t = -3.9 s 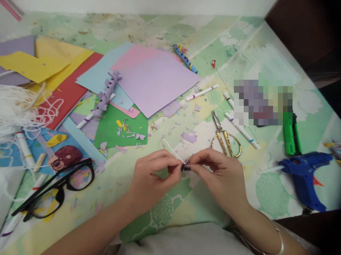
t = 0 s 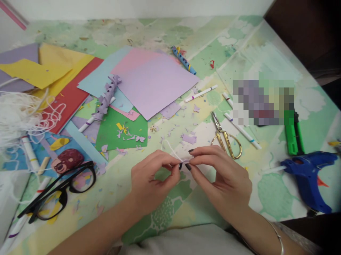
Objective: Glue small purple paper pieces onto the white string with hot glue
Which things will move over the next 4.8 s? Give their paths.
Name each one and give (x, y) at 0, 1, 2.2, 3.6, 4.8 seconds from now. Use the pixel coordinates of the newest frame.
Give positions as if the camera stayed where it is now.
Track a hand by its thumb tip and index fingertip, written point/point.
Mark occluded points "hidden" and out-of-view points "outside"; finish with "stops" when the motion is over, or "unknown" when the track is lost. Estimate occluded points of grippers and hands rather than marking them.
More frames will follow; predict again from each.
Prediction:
left hand: (176, 165)/(181, 168) (177, 165)/(183, 167) (181, 168)/(186, 172) (180, 163)/(185, 164) (181, 169)/(189, 167)

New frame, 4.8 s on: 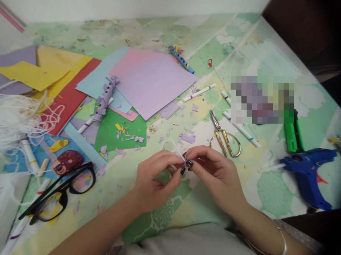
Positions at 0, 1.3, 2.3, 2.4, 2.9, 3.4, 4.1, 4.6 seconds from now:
left hand: (180, 168)/(188, 166) (186, 169)/(188, 170) (184, 165)/(185, 168) (183, 165)/(185, 169) (179, 163)/(183, 168) (178, 164)/(185, 165) stops

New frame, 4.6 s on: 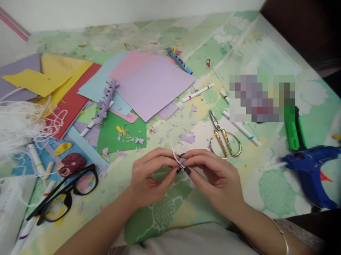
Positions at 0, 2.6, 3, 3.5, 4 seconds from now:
blue hot glue gun: (310, 165) (256, 205) (246, 200) (244, 200) hidden
short white string with purple paper: (174, 155) (175, 161) stops
small purple paper piece: (181, 163) (183, 170) (184, 172) stops
right hand: (190, 169)/(182, 167) (231, 208)/(241, 217) (223, 210)/(223, 208) (223, 207)/(224, 208) unknown

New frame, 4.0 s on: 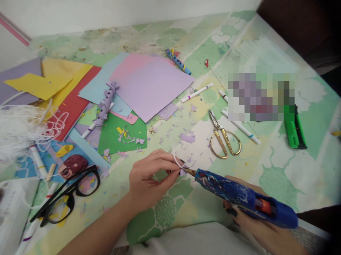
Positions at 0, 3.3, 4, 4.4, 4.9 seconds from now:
left hand: (179, 168)/(186, 172) (178, 170)/(181, 177) (180, 171)/(185, 176) (181, 172)/(185, 178) (182, 176)/(186, 183)

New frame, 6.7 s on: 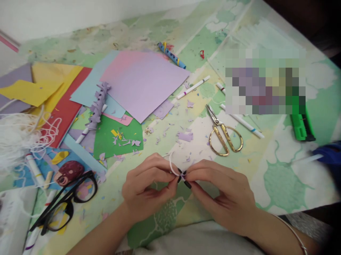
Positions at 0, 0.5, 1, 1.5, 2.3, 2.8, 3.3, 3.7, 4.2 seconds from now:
short white string with purple paper: (173, 169) (174, 164) (171, 134) (174, 137) stops
small purple paper piece: (182, 176) (183, 170) (176, 136) stops
left hand: (179, 175)/(182, 184) (178, 170)/(181, 178) (171, 139)/(171, 141) (172, 140)/(172, 137) (172, 144)/(171, 134) (173, 142)/(170, 135) stops
right hand: (194, 180)/(186, 185) (194, 174)/(187, 176) (181, 140)/(179, 141) (179, 137)/(180, 138) (176, 139)/(179, 142) (177, 140)/(178, 142) (172, 148)/(177, 142) stops

